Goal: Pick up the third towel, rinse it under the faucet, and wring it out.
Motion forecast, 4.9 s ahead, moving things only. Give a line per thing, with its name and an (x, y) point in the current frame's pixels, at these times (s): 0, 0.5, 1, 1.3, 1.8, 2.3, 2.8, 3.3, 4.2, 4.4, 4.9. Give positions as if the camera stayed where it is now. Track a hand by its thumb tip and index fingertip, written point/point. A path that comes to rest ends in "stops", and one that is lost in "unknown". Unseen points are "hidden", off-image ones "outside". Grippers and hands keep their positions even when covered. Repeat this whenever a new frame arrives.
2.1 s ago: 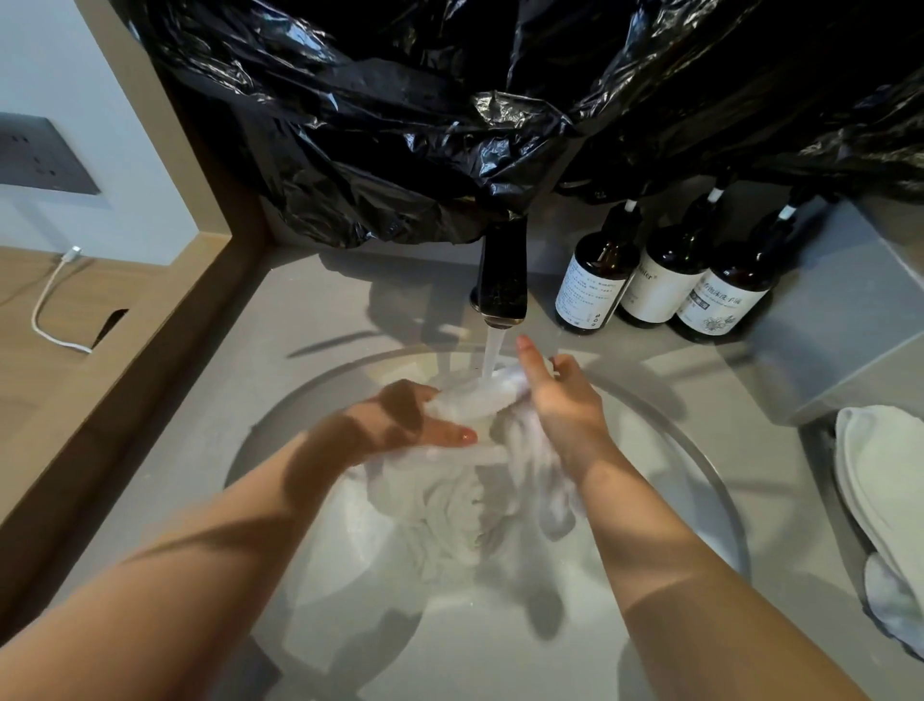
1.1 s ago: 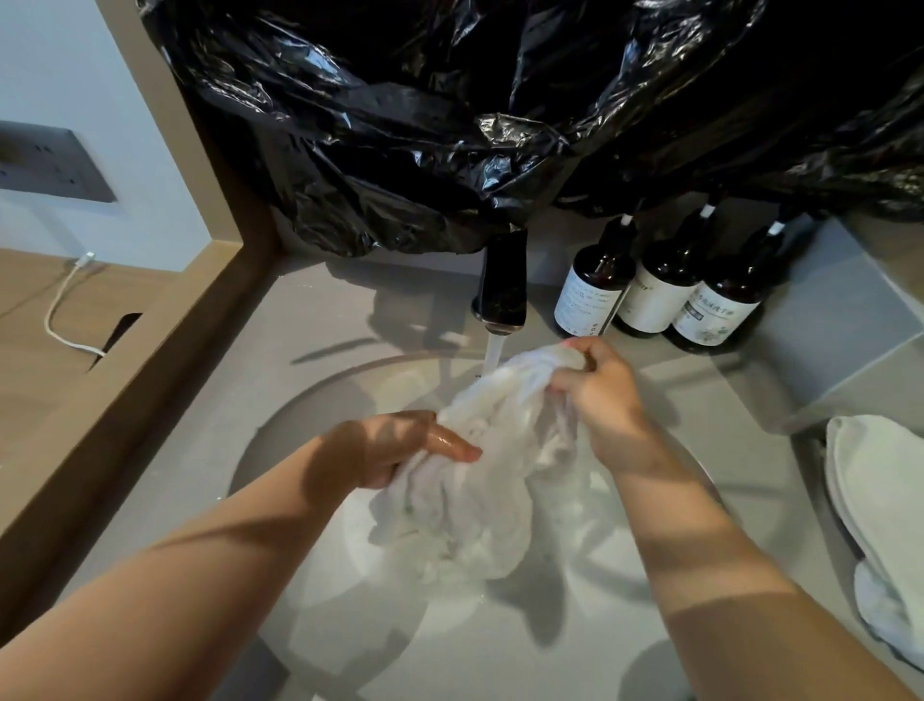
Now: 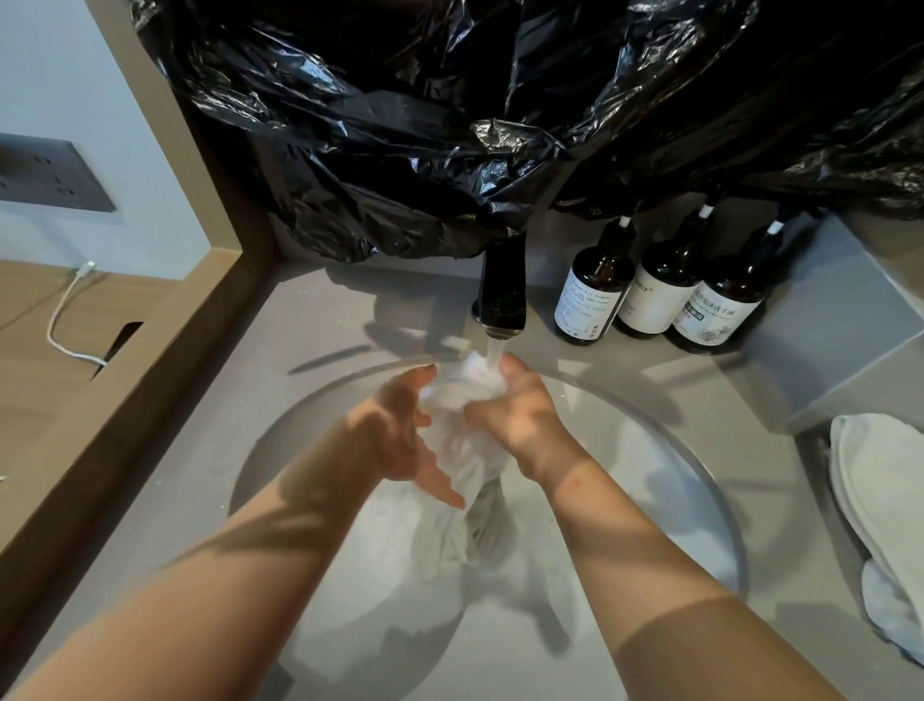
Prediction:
wet white towel: (465, 426) (491, 412) (489, 442) (458, 466) (470, 443) (462, 463) (462, 468) (480, 427) (461, 458) (468, 444) (497, 399)
left hand: (472, 352)/(459, 409) (453, 441)/(463, 441) (462, 392)/(489, 424) (471, 404)/(480, 428) (447, 380)/(467, 406) (449, 399)/(484, 413) (444, 386)/(449, 410) (498, 455)/(420, 357) (472, 376)/(459, 370) (469, 409)/(468, 400) (519, 468)/(494, 415)
right hand: (455, 404)/(468, 374) (517, 413)/(503, 364) (545, 382)/(497, 401) (461, 438)/(470, 425) (494, 397)/(498, 415) (443, 409)/(466, 391) (485, 394)/(473, 415) (496, 353)/(500, 386) (479, 467)/(476, 443) (491, 408)/(500, 368) (508, 385)/(509, 349)

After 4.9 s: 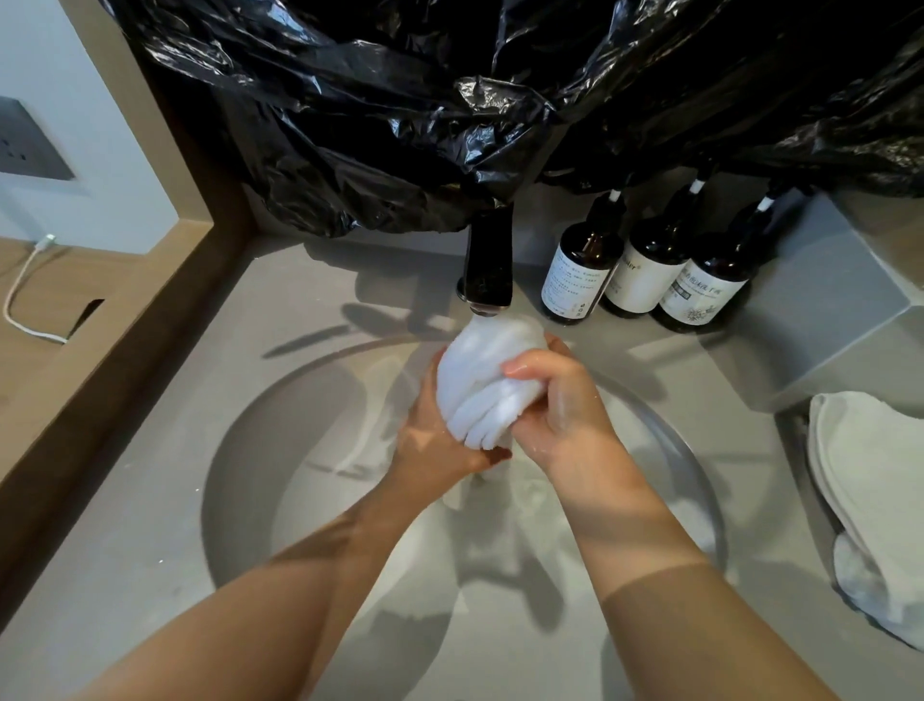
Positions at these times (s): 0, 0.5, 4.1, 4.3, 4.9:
wet white towel: (484, 379) (496, 405) (358, 452) (335, 458) (379, 491)
left hand: (505, 448)/(481, 395) (456, 400)/(443, 374) (284, 498)/(282, 562) (335, 394)/(377, 443) (435, 509)/(441, 468)
right hand: (494, 363)/(496, 327) (576, 395)/(576, 379) (401, 345)/(353, 364) (388, 339)/(370, 360) (371, 413)/(398, 393)

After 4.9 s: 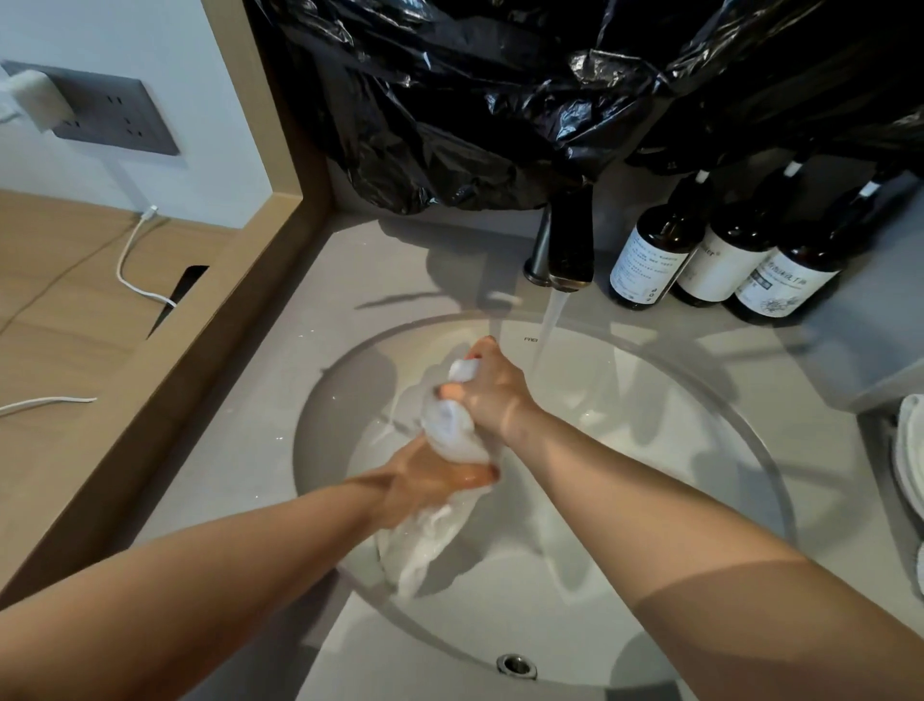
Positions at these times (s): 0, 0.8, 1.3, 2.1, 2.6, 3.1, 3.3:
wet white towel: (445, 455) (538, 384) (560, 387) (526, 392) (515, 397) (536, 370) (523, 375)
left hand: (498, 476)/(503, 439) (547, 337)/(525, 335) (543, 309)/(538, 343) (533, 324)/(523, 378) (506, 317)/(516, 339) (466, 292)/(486, 360) (485, 300)/(523, 364)
right hand: (439, 382)/(466, 365) (576, 334)/(582, 335) (606, 334)/(606, 325) (539, 342)/(574, 355) (525, 349)/(529, 356) (578, 337)/(605, 323) (516, 368)/(560, 313)

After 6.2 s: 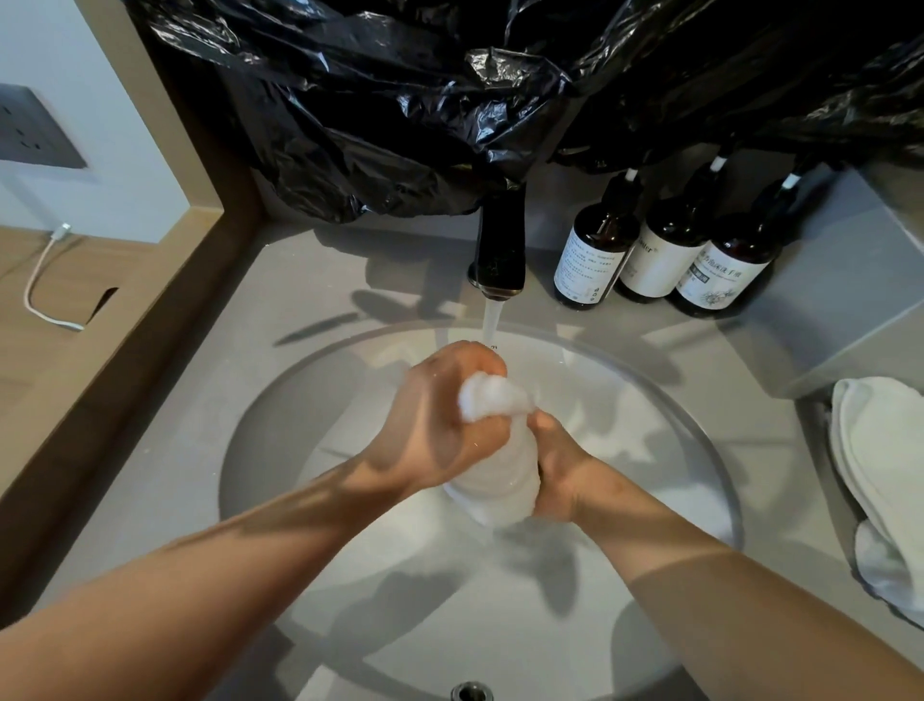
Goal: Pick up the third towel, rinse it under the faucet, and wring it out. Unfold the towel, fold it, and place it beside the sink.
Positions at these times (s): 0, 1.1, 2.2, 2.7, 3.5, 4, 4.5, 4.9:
wet white towel: (498, 463) (505, 374) (470, 361) (461, 394) (484, 408) (476, 447) (481, 396) (472, 407)
left hand: (504, 410)/(502, 391) (480, 350)/(484, 358) (457, 320)/(433, 294) (467, 337)/(445, 321) (437, 312)/(442, 322) (497, 365)/(490, 374) (504, 338)/(475, 311) (496, 357)/(461, 326)
right hand: (492, 411)/(468, 429) (530, 349)/(540, 330) (496, 336)/(462, 344) (453, 367)/(446, 393) (533, 403)/(520, 411) (492, 333)/(476, 361) (509, 317)/(491, 332) (557, 169)/(545, 202)

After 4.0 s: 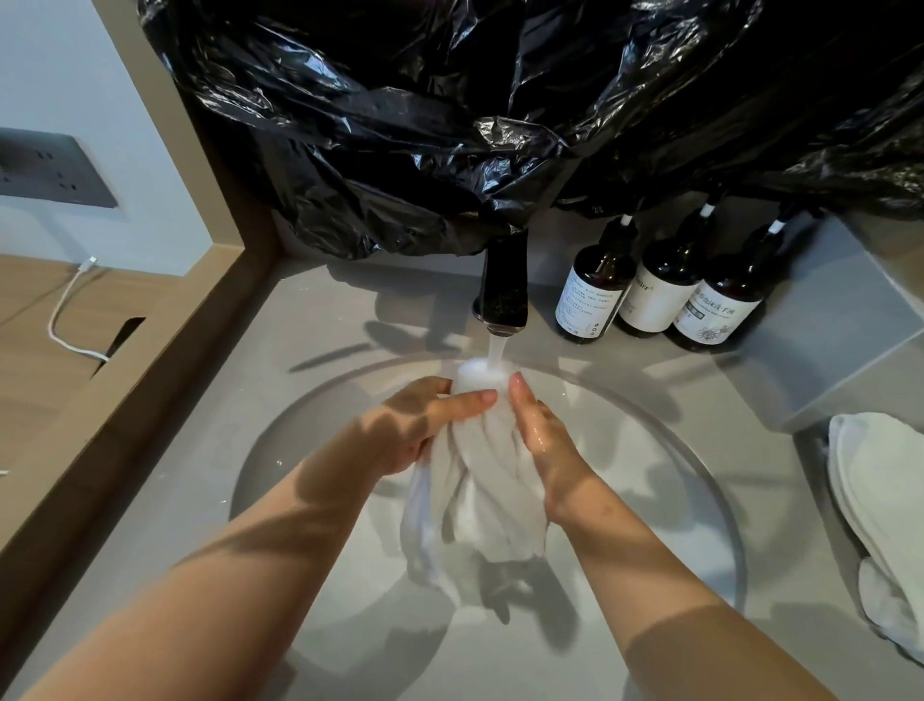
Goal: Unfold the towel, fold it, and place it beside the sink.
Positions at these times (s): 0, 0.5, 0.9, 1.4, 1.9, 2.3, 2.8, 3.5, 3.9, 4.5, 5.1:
wet white towel: (479, 477) (485, 427) (476, 437) (469, 438) (474, 452) (463, 461) (457, 460) (502, 469) (485, 486) (493, 500) (496, 501)
left hand: (501, 397)/(494, 405) (507, 371)/(480, 344) (499, 389)/(465, 358) (491, 393)/(458, 352) (477, 387)/(468, 353) (464, 383)/(451, 346) (486, 380)/(477, 334) (523, 460)/(498, 416) (507, 468)/(498, 478) (497, 529)/(509, 485) (531, 516)/(534, 451)
right hand: (496, 366)/(480, 392) (512, 351)/(495, 364) (557, 215)/(546, 245) (577, 243)/(578, 278) (499, 481)/(496, 405) (491, 471)/(511, 396) (495, 460)/(496, 393) (493, 399)/(508, 401) (536, 400)/(537, 384) (537, 370)/(515, 380) (498, 422)/(512, 413)

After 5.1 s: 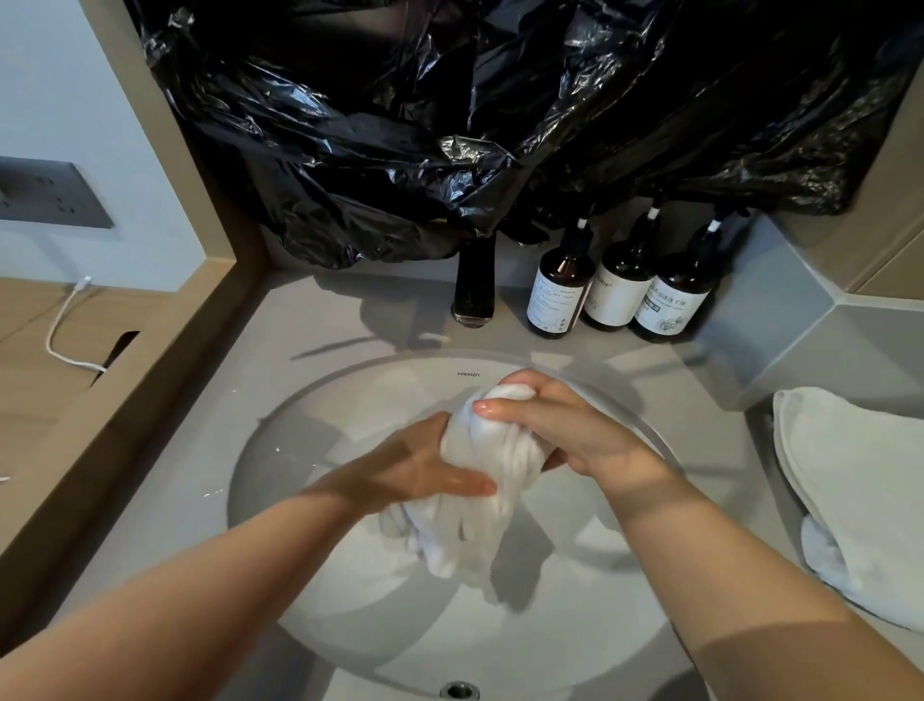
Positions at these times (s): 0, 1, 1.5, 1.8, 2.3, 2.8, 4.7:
wet white towel: (474, 477) (462, 408) (487, 413) (493, 445) (463, 428) (457, 427) (506, 462)
left hand: (504, 487)/(507, 433) (411, 376)/(437, 364) (487, 379)/(484, 350) (500, 430)/(504, 392) (441, 425)/(437, 366) (390, 401)/(469, 443) (522, 413)/(513, 407)
right hand: (472, 404)/(487, 399) (494, 385)/(532, 382) (490, 404)/(483, 406) unknown

